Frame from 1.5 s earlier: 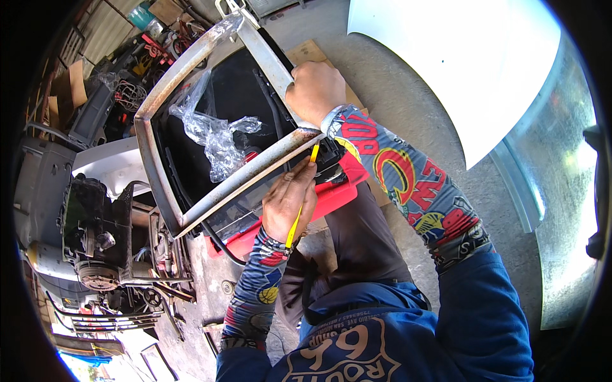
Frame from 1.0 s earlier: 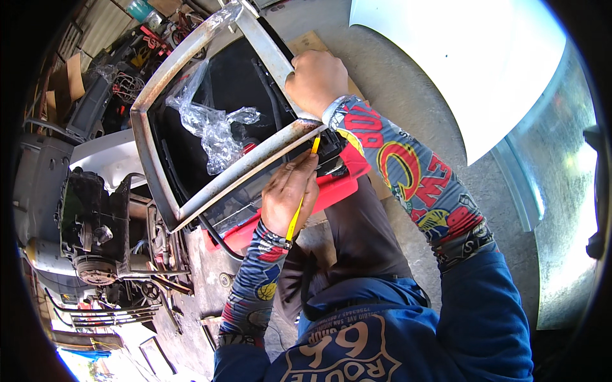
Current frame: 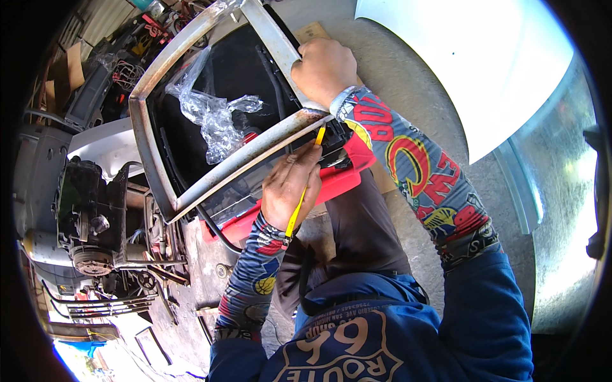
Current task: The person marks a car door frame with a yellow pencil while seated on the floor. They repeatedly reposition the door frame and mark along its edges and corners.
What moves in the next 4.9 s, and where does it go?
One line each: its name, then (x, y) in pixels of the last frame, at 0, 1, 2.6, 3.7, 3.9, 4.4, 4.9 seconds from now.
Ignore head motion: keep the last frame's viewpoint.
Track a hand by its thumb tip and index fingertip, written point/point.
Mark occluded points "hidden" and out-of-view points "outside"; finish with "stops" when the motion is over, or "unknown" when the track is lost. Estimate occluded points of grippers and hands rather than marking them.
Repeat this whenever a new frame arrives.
yellow pencil: (305, 187) (304, 184) (307, 186) (253, 223) (187, 242) (200, 259) (220, 259)
rusty rectangular metal frame: (225, 106) hidden (223, 111) (220, 110) (217, 109) (223, 108) (238, 97)
left hand: (312, 169)/(316, 148) (312, 170)/(315, 149) (315, 168)/(318, 147) (258, 203)/(261, 174) (177, 231)/(187, 203) (192, 242)/(187, 234) (211, 245)/(207, 236)

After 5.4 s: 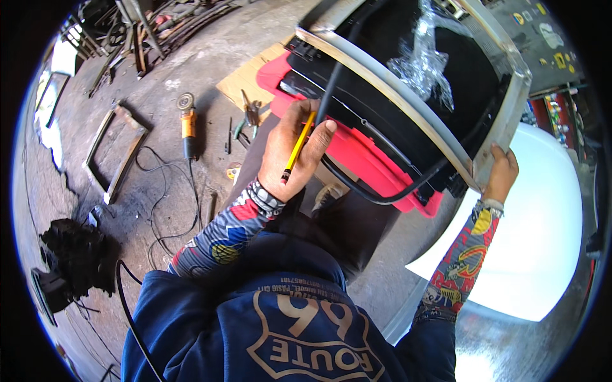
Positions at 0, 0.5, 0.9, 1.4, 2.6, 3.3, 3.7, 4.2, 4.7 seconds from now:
yellow pencil: (299, 146) (292, 149) (297, 167) (299, 156) (360, 199) (301, 123) (299, 128) (267, 137) (297, 110)
left hand: (328, 120)/(321, 118) (330, 131)/(327, 136) (324, 131)/(320, 135) (323, 131)/(312, 133) (376, 189)/(376, 182) (312, 104)/(314, 84) (311, 112)/(310, 98) (294, 113)/(288, 107) (316, 85)/(313, 79)

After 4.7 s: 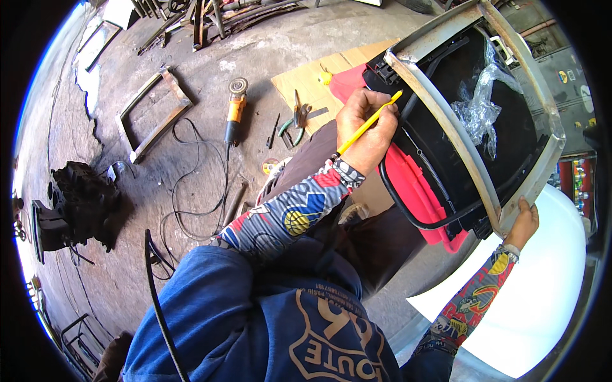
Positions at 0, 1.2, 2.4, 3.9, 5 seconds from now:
yellow pencil: (367, 125) (373, 122) (372, 123) (370, 124) (439, 246)
left hand: (390, 108)/(388, 101) (393, 106)/(393, 103) (393, 104)/(392, 100) (390, 105)/(388, 99) (443, 245)/(466, 238)

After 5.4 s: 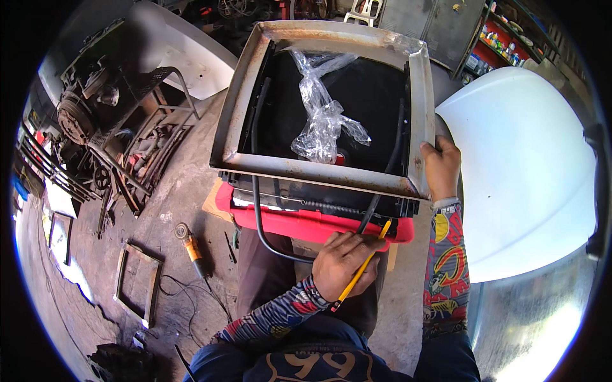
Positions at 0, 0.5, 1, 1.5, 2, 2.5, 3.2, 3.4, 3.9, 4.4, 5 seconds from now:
yellow pencil: (362, 265) (366, 267) (368, 258) (374, 251) (370, 246) (371, 246) (367, 249) (371, 247) (375, 245) (366, 248) (366, 246)
rusty rectangular metal frame: (330, 107) (332, 109) (333, 107) (334, 117) (339, 125) (341, 125) (330, 125) (325, 116) (335, 119) (324, 125) (330, 132)
left hand: (370, 259)/(382, 240) (370, 266)/(385, 244) (371, 258)/(381, 242) (372, 248)/(386, 234) (368, 245)/(385, 230) (368, 246)/(384, 231) (366, 247)/(379, 231) (372, 251)/(382, 231) (376, 250)/(382, 232) (364, 242)/(377, 229) (363, 240)/(378, 227)

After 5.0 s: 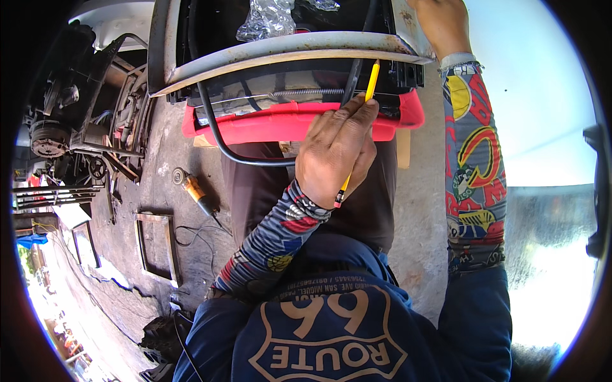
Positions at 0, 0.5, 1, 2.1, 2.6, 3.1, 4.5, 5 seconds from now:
left hand: (355, 126)/(370, 104) (361, 131)/(372, 104) (373, 132)/(375, 101) (375, 138)/(374, 106) (364, 129)/(374, 110) (374, 139)/(375, 111) (366, 133)/(373, 110) (363, 126)/(371, 104)

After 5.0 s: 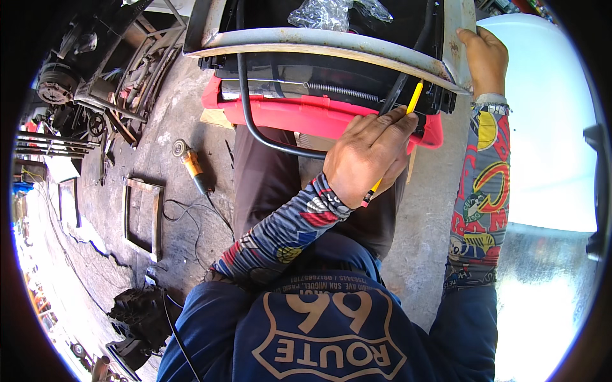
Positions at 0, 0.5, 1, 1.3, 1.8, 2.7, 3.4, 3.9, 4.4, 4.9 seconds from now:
yellow pencil: (395, 144) (392, 145) (391, 144) (391, 144) (392, 145) (211, 128) (216, 114) (205, 126) (383, 162) (391, 147)
rusty rectangular metal frame: (333, 10) (333, 12) (334, 11) (333, 11) (334, 10) (354, 2) outside (348, 8) (333, 8) (337, 12)
left hand: (395, 137)/(410, 118) (394, 136)/(410, 118) (393, 138)/(410, 116) (394, 140)/(409, 117) (393, 140)/(408, 119) (213, 100)/(211, 91) (220, 89)/(219, 83) (210, 98)/(213, 93) (394, 144)/(407, 120) (400, 130)/(416, 106)
right hand: (462, 28)/(462, 26) (461, 28)/(462, 26) (462, 29)/(464, 27) (462, 29)/(464, 27) (461, 29)/(463, 27) (472, 35)/(473, 32) (474, 35)/(474, 33) (469, 34)/(468, 33) (465, 30)/(463, 29) (464, 29)/(464, 26)

